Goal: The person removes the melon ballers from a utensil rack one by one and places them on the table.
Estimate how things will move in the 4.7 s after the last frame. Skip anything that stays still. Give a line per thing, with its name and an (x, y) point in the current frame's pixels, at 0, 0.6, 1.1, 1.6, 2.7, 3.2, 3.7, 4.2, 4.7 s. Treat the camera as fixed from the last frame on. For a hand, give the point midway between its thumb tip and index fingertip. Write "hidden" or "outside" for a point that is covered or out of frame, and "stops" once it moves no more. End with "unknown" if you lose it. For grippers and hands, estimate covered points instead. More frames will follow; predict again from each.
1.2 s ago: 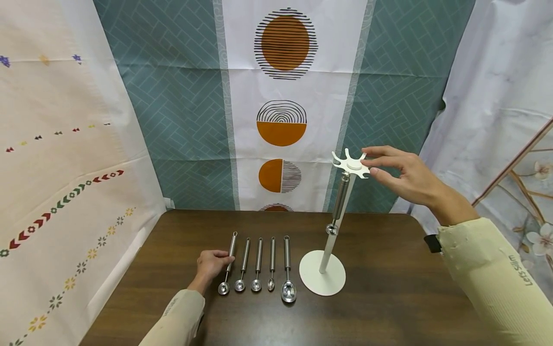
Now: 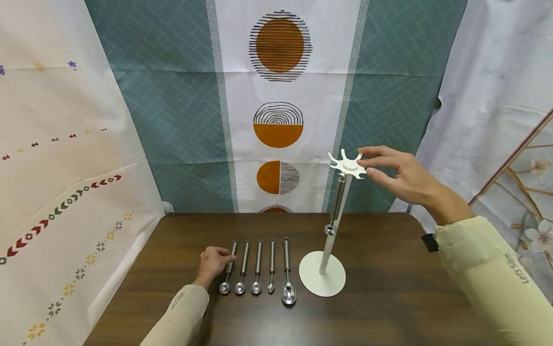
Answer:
steel melon baller: (336, 206) (336, 206) (336, 206) (336, 206) (312, 206) (285, 219) (257, 230) (238, 242) (224, 254)
left hand: (229, 256) (261, 231) (284, 214) (320, 210) (312, 210) (284, 220) (257, 228) (237, 239) (224, 253)

